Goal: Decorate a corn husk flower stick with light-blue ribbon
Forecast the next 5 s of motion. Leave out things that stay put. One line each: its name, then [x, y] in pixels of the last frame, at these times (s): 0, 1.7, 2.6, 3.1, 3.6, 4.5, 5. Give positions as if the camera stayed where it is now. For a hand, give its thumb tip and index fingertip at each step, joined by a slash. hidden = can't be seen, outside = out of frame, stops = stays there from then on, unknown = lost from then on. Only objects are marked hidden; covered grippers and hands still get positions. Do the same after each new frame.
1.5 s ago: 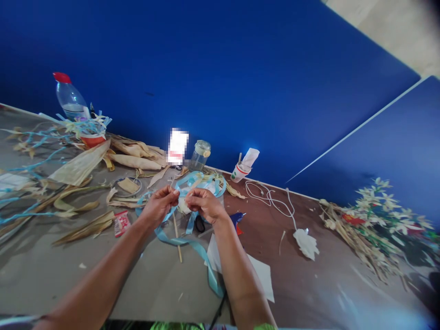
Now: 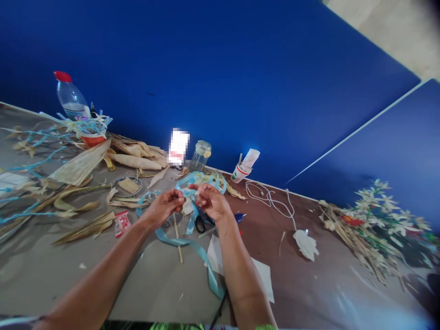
left hand: [186, 199]/[182, 200] [176, 192]/[174, 192] [174, 189]/[172, 189] [175, 188]/[174, 192] [173, 188]/[170, 192] [180, 192]/[174, 191] [179, 192]/[175, 192]

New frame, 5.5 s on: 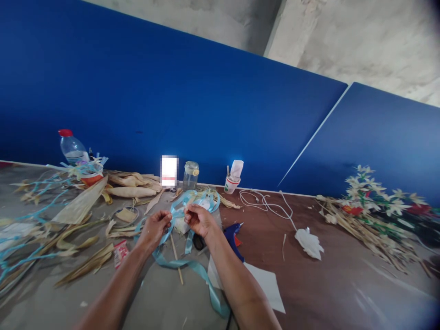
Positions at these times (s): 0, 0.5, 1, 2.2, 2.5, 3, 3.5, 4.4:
small corn husk strip: [179, 210] [191, 203] [191, 202] [183, 210] [185, 209] [186, 210] [182, 210] [180, 210]
left hand: [174, 215]/[170, 217] [181, 225]/[178, 226] [182, 227]/[179, 229] [176, 217]/[174, 221] [182, 222]/[177, 226] [179, 217]/[175, 221] [176, 218]/[175, 220] [175, 218]/[173, 222]
right hand: [188, 206]/[190, 209] [190, 204]/[192, 206] [190, 205]/[192, 206] [187, 207]/[188, 211] [181, 215]/[181, 220] [194, 202]/[194, 209] [194, 233]/[197, 227] [206, 238]/[204, 231]

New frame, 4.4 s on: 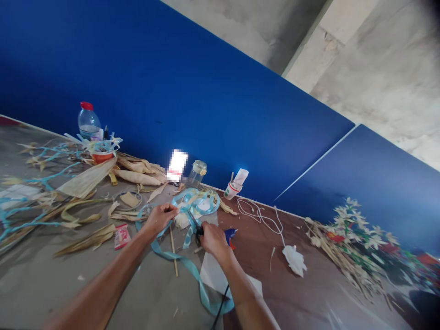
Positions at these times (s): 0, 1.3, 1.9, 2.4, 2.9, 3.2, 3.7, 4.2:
small corn husk strip: [186, 204] [185, 209] [183, 211] [183, 212] [183, 214] [180, 205] [181, 206] [185, 211]
black-handled scissors: [199, 232] [195, 226] [194, 227] [193, 229] [194, 229] [201, 227] [194, 234] [191, 239]
right hand: [204, 236]/[202, 229] [194, 240]/[190, 229] [195, 242]/[190, 232] [194, 240]/[189, 233] [193, 239]/[188, 233] [198, 232]/[193, 227] [196, 243]/[199, 228] [191, 212]/[186, 209]

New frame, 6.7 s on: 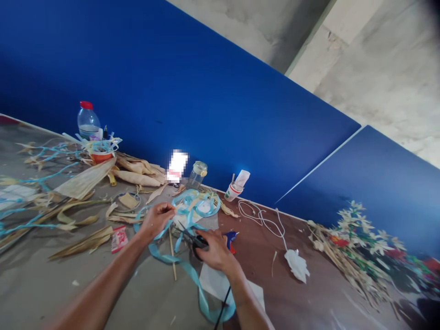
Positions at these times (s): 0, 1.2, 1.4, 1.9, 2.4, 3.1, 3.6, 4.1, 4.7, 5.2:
small corn husk strip: [178, 208] [183, 215] [183, 215] [181, 213] [184, 217] [183, 218] [181, 211] [184, 214] stops
black-handled scissors: [192, 237] [196, 229] [205, 223] [196, 230] [197, 231] [197, 231] [202, 225] [197, 237] [196, 236] [196, 241]
left hand: [177, 210]/[175, 214] [182, 218]/[179, 221] [182, 217]/[179, 220] [181, 215]/[179, 219] [184, 219]/[181, 222] [184, 219]/[181, 222] [183, 215]/[179, 219] [183, 217]/[180, 220] [184, 216]/[180, 219] [184, 219]/[180, 223]
right hand: [199, 249]/[196, 232] [194, 235]/[189, 230] [203, 227]/[197, 223] [196, 238]/[190, 235] [194, 239]/[189, 233] [195, 236]/[191, 234] [202, 234]/[202, 223] [199, 237]/[200, 230] [198, 241]/[201, 240] [193, 213]/[186, 209]

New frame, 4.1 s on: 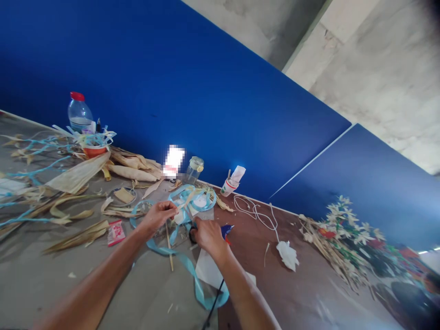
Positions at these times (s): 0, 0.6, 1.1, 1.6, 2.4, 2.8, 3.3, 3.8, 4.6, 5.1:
small corn husk strip: [180, 208] [180, 208] [182, 208] [182, 210] [184, 210] [184, 210] [184, 212] [185, 213] [188, 208] [196, 206]
left hand: [179, 211]/[176, 214] [180, 210]/[176, 213] [180, 213]/[177, 217] [182, 213]/[178, 217] [183, 209]/[184, 210] [184, 210]/[184, 213] [183, 211]/[183, 214] [183, 211]/[184, 213] [186, 211]/[186, 215] [184, 219]/[181, 224]
right hand: [195, 230]/[196, 224] [194, 234]/[197, 234] [189, 207]/[182, 203] [184, 211]/[183, 212] [182, 213]/[183, 216] [181, 216]/[184, 216] [179, 216]/[183, 216] [180, 214]/[183, 218] [190, 206]/[194, 209] [198, 202]/[202, 204]

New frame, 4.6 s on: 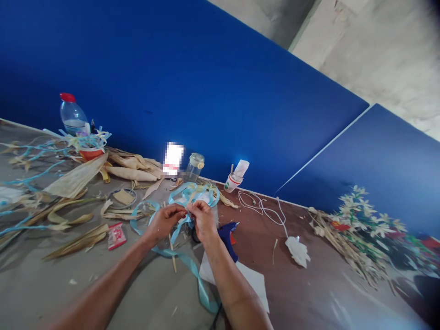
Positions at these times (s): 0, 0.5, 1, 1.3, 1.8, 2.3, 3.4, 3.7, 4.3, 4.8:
small corn husk strip: [188, 208] [197, 205] [197, 205] [200, 202] [197, 205] [194, 207] [182, 211] stops
left hand: [186, 212]/[187, 215] [185, 219]/[182, 224] [182, 239]/[182, 241] [180, 226]/[181, 230] [190, 216]/[191, 211] [191, 216]/[191, 211] [186, 209]/[187, 207] [181, 206]/[182, 203] [182, 205]/[181, 205] [182, 205]/[180, 206]
right hand: [190, 206]/[195, 208] [199, 201]/[203, 203] [198, 202]/[201, 204] [202, 199]/[206, 202] [200, 200]/[204, 203] [196, 202]/[200, 204] [181, 212]/[187, 214] stops

